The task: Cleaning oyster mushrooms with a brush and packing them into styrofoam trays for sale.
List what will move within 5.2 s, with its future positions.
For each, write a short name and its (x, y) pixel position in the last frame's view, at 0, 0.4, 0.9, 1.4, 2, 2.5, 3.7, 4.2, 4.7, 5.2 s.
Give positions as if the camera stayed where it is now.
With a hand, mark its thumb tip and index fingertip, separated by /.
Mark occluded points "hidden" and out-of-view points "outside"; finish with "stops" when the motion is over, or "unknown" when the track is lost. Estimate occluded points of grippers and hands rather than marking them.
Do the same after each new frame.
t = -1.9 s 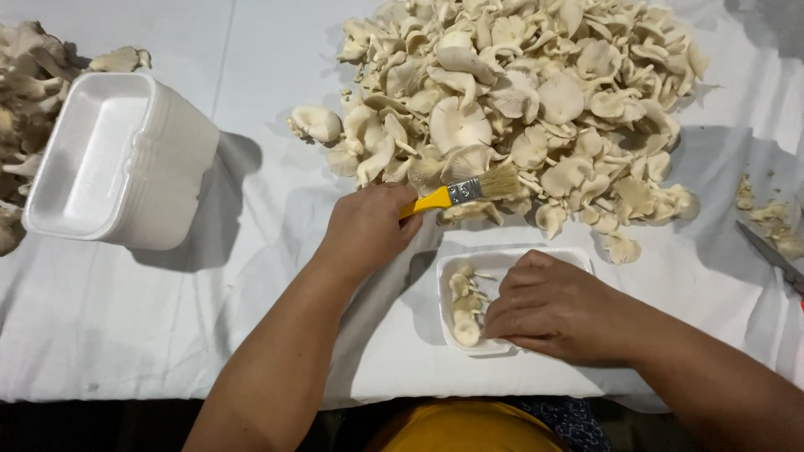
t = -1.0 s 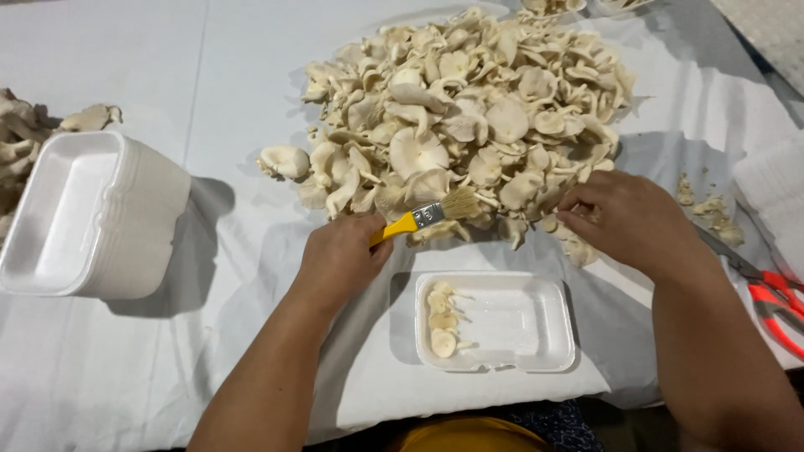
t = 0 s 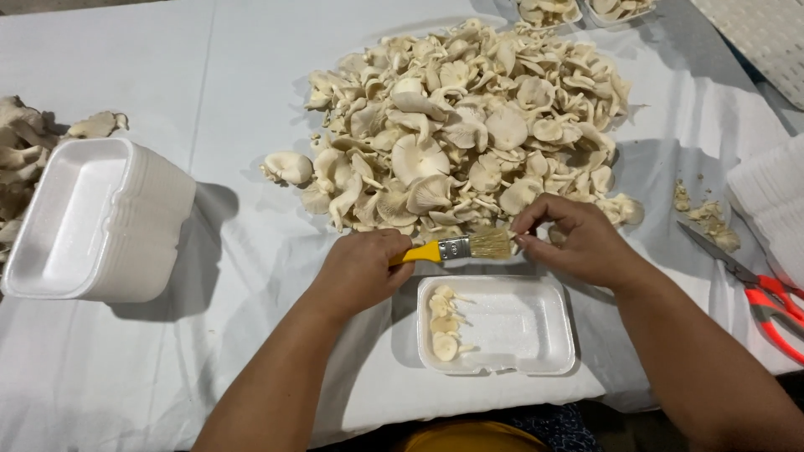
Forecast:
yellow-handled brush: (443, 250) (441, 245) (431, 230) (431, 229) (432, 229) (434, 229) (433, 240) (426, 240) stops
tiny white oyster mushroom: (515, 241) (513, 234) (504, 243) (450, 308) (437, 314) (435, 302) stops
left hand: (410, 264)/(404, 262) (401, 262)/(400, 263) (396, 247)/(396, 254) (399, 249)/(391, 252) (397, 248)/(392, 252) (397, 250)/(392, 255) (402, 264)/(391, 258) (390, 259)/(381, 268) stops
right hand: (519, 243)/(518, 230) (528, 239)/(529, 233) (507, 252)/(507, 245) (465, 320)/(466, 319) (460, 324)/(457, 313) (484, 291)/(477, 280) (491, 267)/(496, 251) (577, 231)/(574, 232) (565, 231)/(560, 217) (557, 230)/(552, 233)

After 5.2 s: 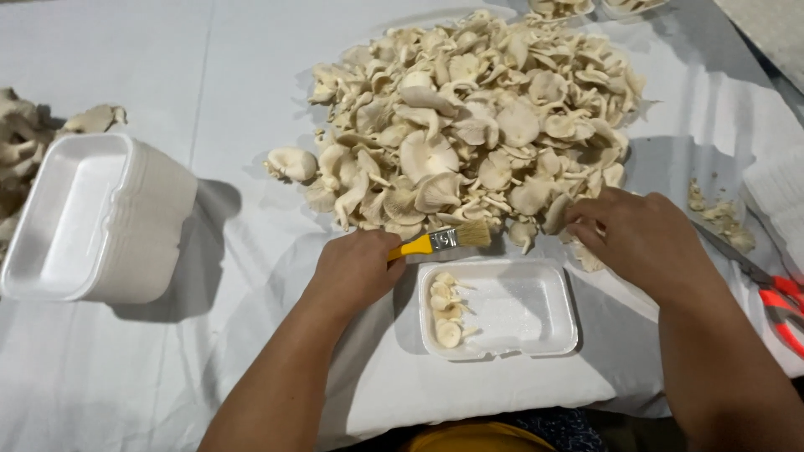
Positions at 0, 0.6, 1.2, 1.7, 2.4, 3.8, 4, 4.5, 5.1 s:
small round oyster mushroom: (568, 234) (514, 240) (514, 228) (496, 257) (449, 318) stops
small cream oyster mushroom: hidden hidden hidden hidden hidden hidden (520, 198) (517, 201) (508, 226)
left hand: (398, 260)/(389, 269) (411, 260)/(403, 259) (405, 257)/(398, 258) (399, 250)/(390, 249) (404, 250)/(394, 254) (401, 253)/(394, 256) (401, 249)/(391, 256) (407, 255)/(400, 252) (409, 258)/(404, 257)
right hand: (570, 228)/(565, 230) (523, 247)/(516, 244) (524, 239)/(528, 230) (499, 269)/(507, 265) (463, 321)/(465, 308) (560, 234)/(551, 224) (543, 207)/(530, 184) (543, 204)/(535, 195) (517, 234)/(509, 223)

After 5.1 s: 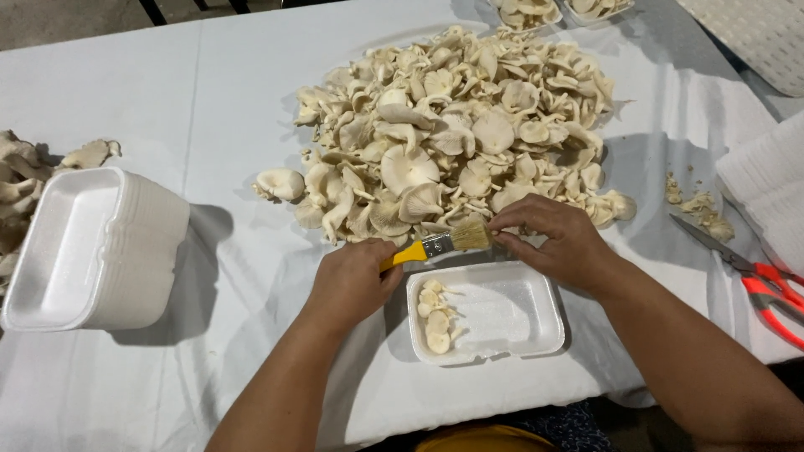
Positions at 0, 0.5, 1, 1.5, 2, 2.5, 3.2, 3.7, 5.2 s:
yellow-handled brush: (427, 247) (420, 243) (417, 239) (422, 247) (406, 231) (414, 234) (413, 235) (423, 240) (415, 235)
small cream oyster mushroom: (491, 230) (491, 219) (495, 215) (489, 223) (482, 258) (437, 291) (432, 298) stops
left hand: (397, 267)/(393, 267) (392, 264)/(388, 263) (390, 262)/(387, 260) (394, 267)/(389, 267) (381, 254)/(375, 257) (387, 257)/(378, 264) (382, 259)/(376, 265) (386, 264)/(383, 268) (384, 258)/(375, 266)
right hand: (498, 237)/(488, 227) (509, 225)/(507, 214) (512, 220)/(510, 208) (504, 229)/(502, 217) (495, 273)/(494, 267) (450, 301)/(445, 294) (515, 124)/(501, 72) outside (560, 173)/(558, 164)

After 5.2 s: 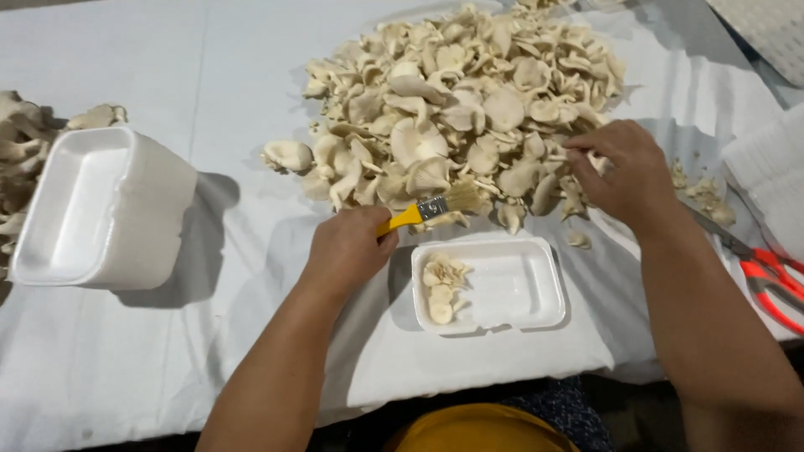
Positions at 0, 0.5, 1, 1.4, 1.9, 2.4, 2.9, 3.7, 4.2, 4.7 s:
yellow-handled brush: (422, 211) (420, 210) (421, 212) (421, 211) (432, 220) (433, 224) (426, 215) stops
round white-capped oyster mushroom: (510, 216) (510, 216) (509, 216) (509, 212) (508, 214) (497, 206) (496, 200) (504, 191) (505, 218) (436, 291)
left hand: (391, 232)/(382, 240) (388, 231)/(379, 241) (395, 235)/(387, 238) (396, 234)/(386, 239) (401, 240)/(396, 238) (402, 243)/(399, 240) (397, 235)/(390, 238) stops
right hand: (569, 154)/(567, 145) (529, 228)/(518, 218) (531, 232)/(519, 231) (525, 220)/(515, 212) (518, 210)/(510, 201) (513, 209)/(507, 202) (512, 207)/(508, 201) (519, 200)/(519, 195) (511, 214)/(514, 213) (460, 304)/(447, 302)

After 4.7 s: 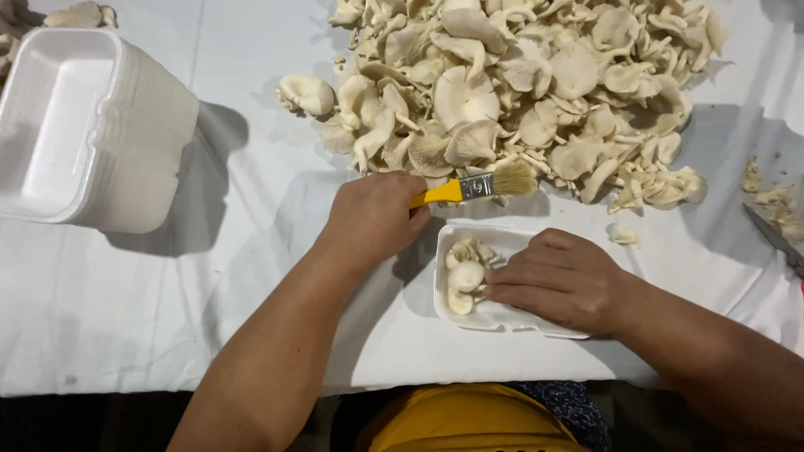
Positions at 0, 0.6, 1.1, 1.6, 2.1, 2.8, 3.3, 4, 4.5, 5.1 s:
yellow-handled brush: (464, 188) (460, 190) (457, 190) (462, 194) (474, 207) (465, 192) (462, 187) (465, 191) (464, 191) (457, 183)
small thin-stemmed oyster mushroom: (624, 235) (624, 235) (637, 239) (596, 219) (556, 201) (554, 201) (536, 218) (486, 297) (494, 290) (493, 289)
left hand: (422, 207)/(415, 208) (419, 211)/(410, 215) (419, 210)/(410, 215) (421, 210)/(410, 214) (435, 218)/(429, 214) (426, 208)/(421, 204) (420, 206)/(412, 208) (419, 207)/(416, 208) (418, 209)/(415, 209) (412, 202)/(399, 212)
right hand: (498, 299)/(482, 294) (627, 178)/(625, 172) (641, 235)/(630, 242) (615, 238)/(609, 239) (570, 200)/(562, 183) (566, 205)/(561, 175) (544, 234)/(544, 228) (505, 299)/(495, 298) (514, 285)/(506, 286) (564, 154)/(563, 150)

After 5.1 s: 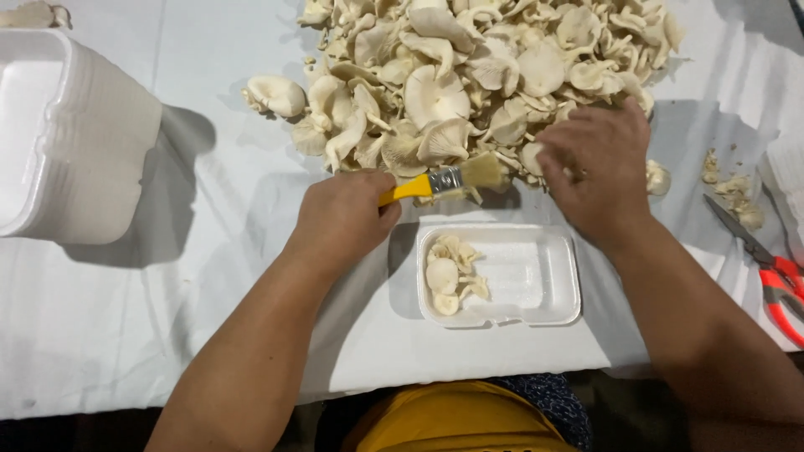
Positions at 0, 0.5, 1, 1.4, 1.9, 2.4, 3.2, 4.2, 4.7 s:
yellow-handled brush: (433, 183) (429, 175) (449, 193) (454, 201) (446, 191) (444, 185) (437, 182) stops
fan-shaped cream oyster mushroom: hidden hidden (569, 160) (524, 193) (522, 197) (528, 183) (514, 229) (472, 251) (476, 252)
left hand: (390, 204)/(377, 214) (388, 197)/(378, 203) (403, 209)/(393, 214) (412, 214)/(403, 217) (402, 211)/(402, 198) (407, 206)/(401, 197) (399, 204)/(396, 199) stops
right hand: (537, 152)/(536, 148) (509, 191)/(512, 177) (591, 171)/(595, 161) (538, 207)/(548, 192) (542, 205)/(551, 194) (540, 202)/(552, 191) (532, 236)/(518, 223) (480, 263)/(480, 254) (525, 199)/(524, 181)

